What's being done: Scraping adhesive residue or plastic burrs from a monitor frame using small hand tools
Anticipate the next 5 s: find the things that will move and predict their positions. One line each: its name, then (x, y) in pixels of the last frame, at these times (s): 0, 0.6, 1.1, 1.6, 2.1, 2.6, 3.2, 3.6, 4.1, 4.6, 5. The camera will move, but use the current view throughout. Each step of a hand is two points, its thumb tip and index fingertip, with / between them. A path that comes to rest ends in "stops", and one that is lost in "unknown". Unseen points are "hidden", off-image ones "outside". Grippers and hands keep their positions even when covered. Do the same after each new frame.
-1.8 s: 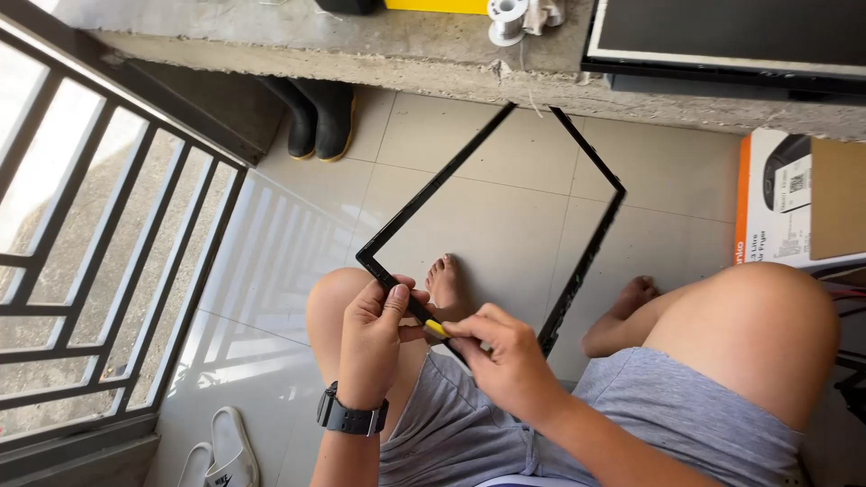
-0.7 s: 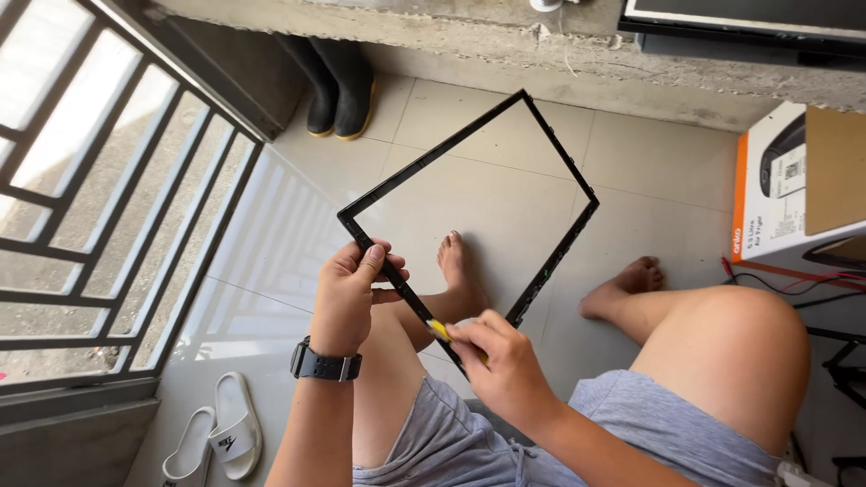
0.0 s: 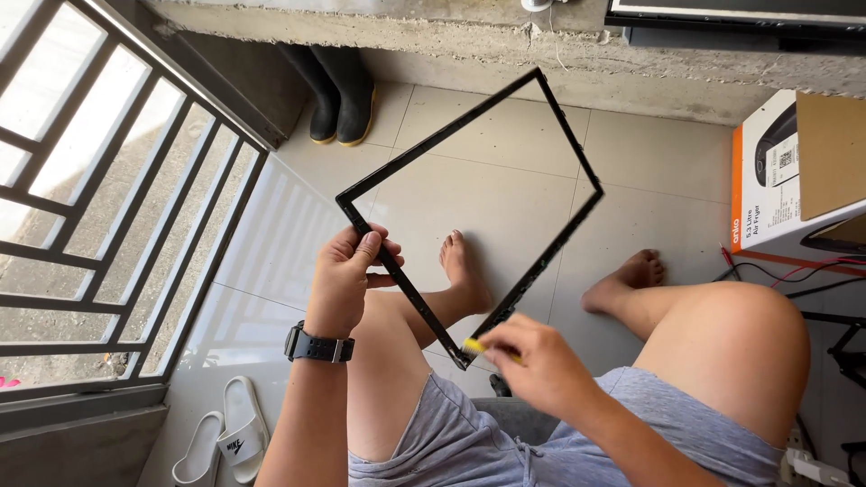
black plastic monitor frame: (476, 211) (545, 192) (533, 198) (575, 205) (556, 202) (524, 196) (506, 202) (505, 200) (486, 205) (474, 213) (488, 192)
small yellow brush: (487, 350) (481, 331) (479, 316) (462, 328) (451, 322) (471, 304) (459, 324) (483, 317) (492, 308) (536, 288) (526, 296)
left hand: (375, 235)/(384, 234) (419, 234)/(446, 240) (406, 235)/(431, 253) (417, 232)/(441, 251) (404, 232)/(427, 251) (406, 228)/(429, 247) (404, 233)/(427, 252) (395, 238)/(418, 259) (386, 237)/(408, 259) (359, 231)/(378, 251) (301, 210)/(368, 197)
right hand: (491, 357)/(481, 350) (470, 337)/(459, 312) (491, 324)/(470, 305) (472, 322)/(472, 335) (451, 312)/(458, 331) (485, 304)/(488, 318) (472, 322)/(476, 334) (493, 315)/(495, 323) (502, 309)/(504, 316) (524, 316)/(513, 284) (515, 297)/(498, 279)

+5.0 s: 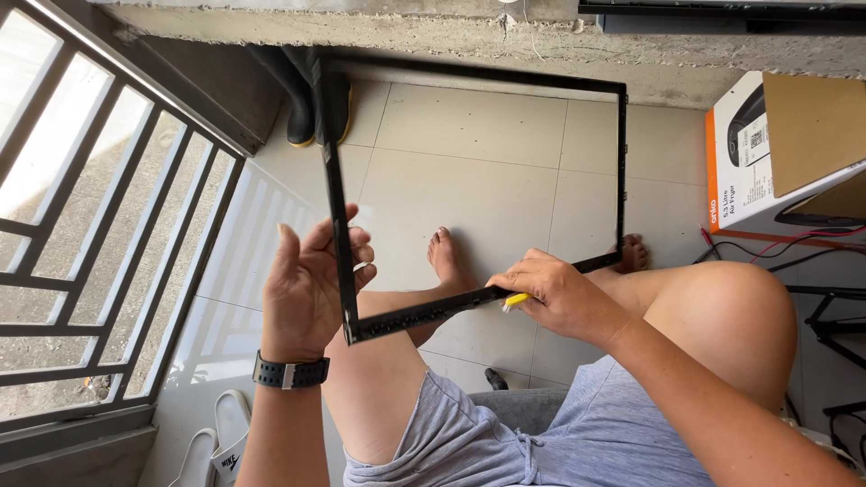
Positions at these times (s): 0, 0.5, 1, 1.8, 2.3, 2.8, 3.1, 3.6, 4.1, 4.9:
black plastic monitor frame: (474, 195) (492, 195) (505, 187) (479, 191) (494, 186) (476, 192) (462, 183) (447, 185) (425, 175) (459, 192)
small yellow brush: (518, 299) (499, 300) (400, 271) (401, 277) (407, 280) (440, 284) (440, 282) (445, 292) (495, 282) (485, 309)
left hand: (281, 226)/(350, 207) (356, 279)/(376, 266) (349, 280)/(372, 271) (326, 279)/(347, 268) (330, 272)/(352, 262) (317, 270)/(340, 261) (315, 266)/(338, 259) (308, 266)/(329, 260) (273, 265)/(296, 258) (383, 262)/(397, 256)
right hand: (507, 300)/(489, 283) (493, 301)/(478, 283) (419, 271)/(397, 270) (428, 272)/(417, 287) (432, 274)/(424, 286) (463, 274)/(452, 288) (464, 273)/(453, 286) (467, 287)/(457, 298) (496, 265)/(485, 264) (463, 327)/(451, 276)

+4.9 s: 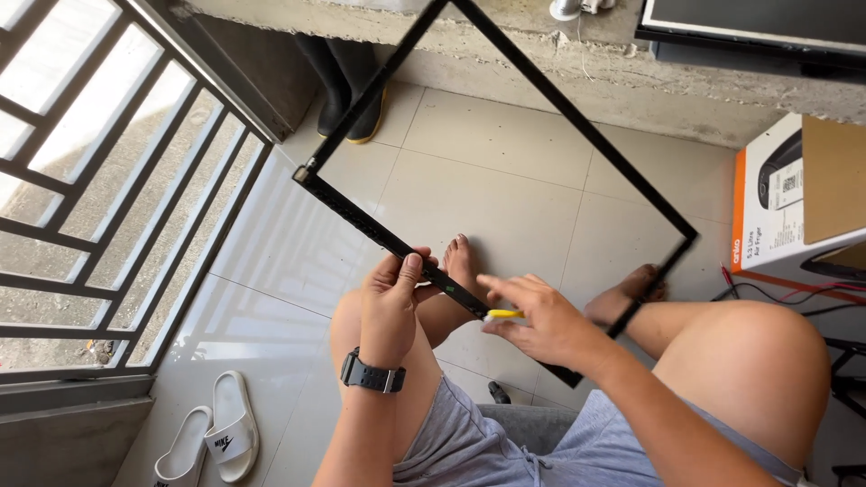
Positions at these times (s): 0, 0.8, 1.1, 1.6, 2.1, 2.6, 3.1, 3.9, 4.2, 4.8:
black plastic monitor frame: (495, 195) (536, 233) (510, 237) (532, 220) (509, 216) (525, 222) (514, 221) (470, 192) (473, 183) (469, 161)
small yellow brush: (507, 314) (432, 260) (440, 267) (462, 275) (479, 311) (475, 305) (462, 291) (510, 335) (505, 318) (474, 290)
left hand: (411, 255)/(425, 252) (408, 268)/(415, 249) (415, 271)/(418, 246) (410, 263)/(419, 245) (401, 261)/(411, 246) (400, 261)/(410, 246) (400, 260)/(410, 245) (371, 251)/(378, 233) (422, 275)/(433, 259) (431, 273)/(438, 262)
right hand: (484, 329)/(477, 278) (458, 261)/(440, 265) (467, 269)/(451, 274) (493, 276)/(475, 280) (509, 300)/(491, 313) (504, 295)/(489, 308) (488, 287)/(473, 297) (520, 349)/(508, 316) (509, 335)/(498, 307) (496, 299)/(485, 297)

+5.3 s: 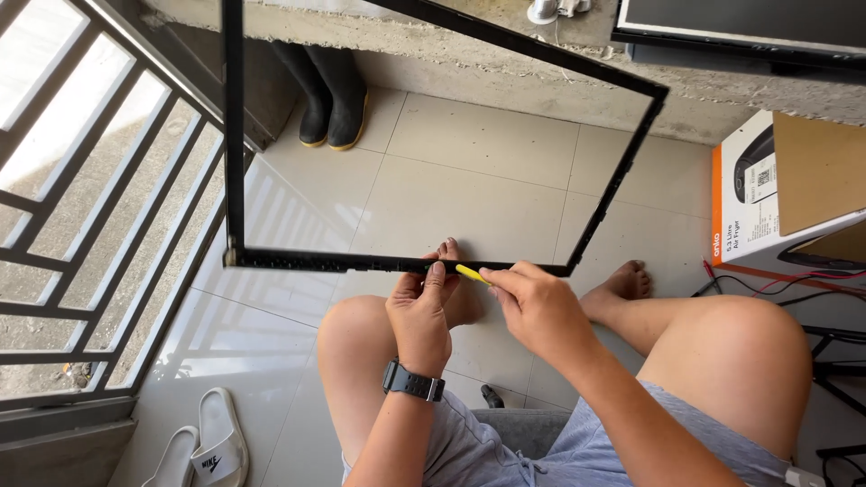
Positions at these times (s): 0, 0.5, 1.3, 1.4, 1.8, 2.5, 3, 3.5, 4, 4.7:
black plastic monitor frame: (433, 142) (423, 135) (432, 148) (422, 152) (439, 155) (394, 147) (406, 149) (408, 144) (372, 145) (447, 124)
small yellow brush: (475, 276) (486, 263) (477, 274) (481, 273) (467, 270) (492, 273) (468, 275) (467, 271) (535, 267) (488, 289)
left hand: (437, 264)/(437, 256) (441, 258)/(439, 249) (438, 270)/(442, 257) (434, 271)/(438, 258) (436, 271)/(441, 258) (415, 270)/(417, 256) (416, 270)/(419, 259) (412, 269)/(415, 257) (388, 268)/(390, 257) (405, 255)/(415, 239)
right hand: (497, 287)/(484, 285) (509, 277)/(495, 272) (505, 286)/(491, 274) (509, 285)/(496, 273) (501, 279)/(483, 268) (522, 279)/(504, 270) (494, 281)/(481, 272) (500, 280)/(484, 271) (551, 274)/(542, 270) (499, 306)/(484, 275)

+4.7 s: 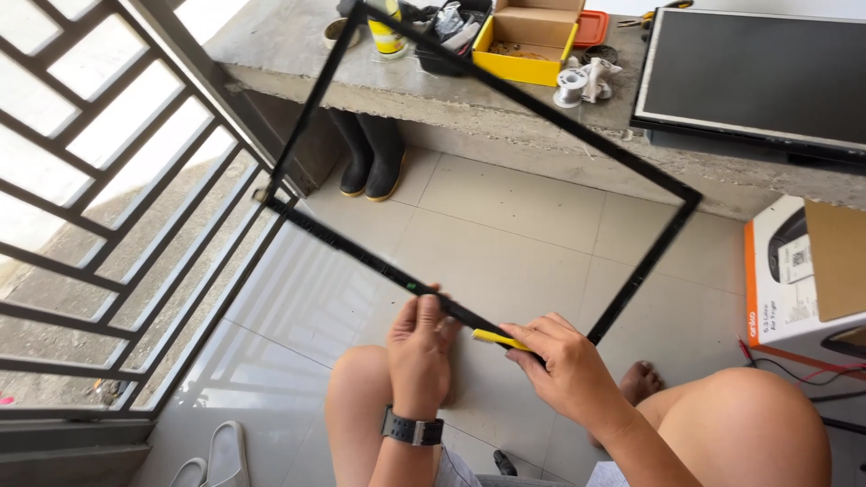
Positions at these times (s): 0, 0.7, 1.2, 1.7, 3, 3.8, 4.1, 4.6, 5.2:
black plastic monitor frame: (474, 189) (467, 160) (423, 157) (416, 157) (393, 163) (410, 166) (434, 185) (449, 165) (413, 161)
small yellow brush: (502, 340) (475, 300) (497, 308) (507, 325) (495, 312) (607, 284) (573, 290) (541, 294) (492, 328)
left hand: (427, 301)/(437, 288) (445, 289)/(449, 274) (444, 291)/(445, 275) (443, 294)/(443, 278) (408, 287)/(411, 277) (397, 282)/(403, 276) (402, 276)/(409, 268) (444, 292)/(449, 280) (437, 295)/(438, 280)
right hand: (512, 356)/(499, 326) (506, 327)/(489, 307) (533, 330)/(513, 315) (543, 339)/(523, 330) (528, 332)/(510, 322) (569, 305)/(596, 269) (544, 306)/(537, 296) (548, 315)/(543, 286) (523, 341)/(505, 331)

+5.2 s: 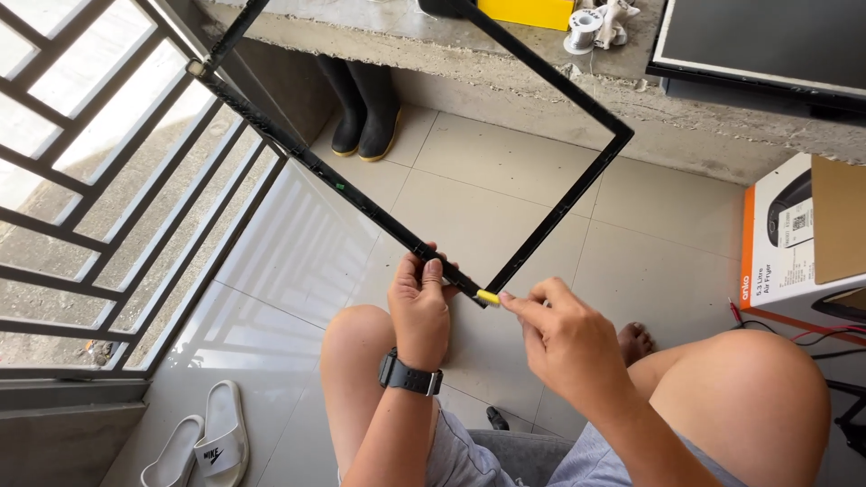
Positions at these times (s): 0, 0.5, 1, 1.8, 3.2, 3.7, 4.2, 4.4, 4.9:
black plastic monitor frame: (413, 115) (415, 130) (498, 133) (481, 161) (503, 257) (527, 260) (502, 280) (475, 270) (423, 220)
small yellow brush: (492, 299) (503, 306) (518, 301) (585, 282) (444, 262) (423, 288) (397, 320) (403, 341) (410, 347)
left hand: (436, 263)/(437, 247) (444, 266)/(444, 251) (459, 271)/(463, 253) (429, 266)/(437, 254) (396, 239)/(423, 224) (378, 243)/(413, 235) (351, 281)/(387, 267) (321, 278)/(361, 262) (263, 297)/(302, 265)
right hand: (525, 313)/(506, 302) (545, 310)/(520, 311) (549, 291)/(537, 303) (574, 311)/(567, 272) (463, 279)/(446, 256) (456, 317)/(436, 299) (425, 347)/(411, 334) (433, 366)/(416, 357) (446, 369)/(425, 355)

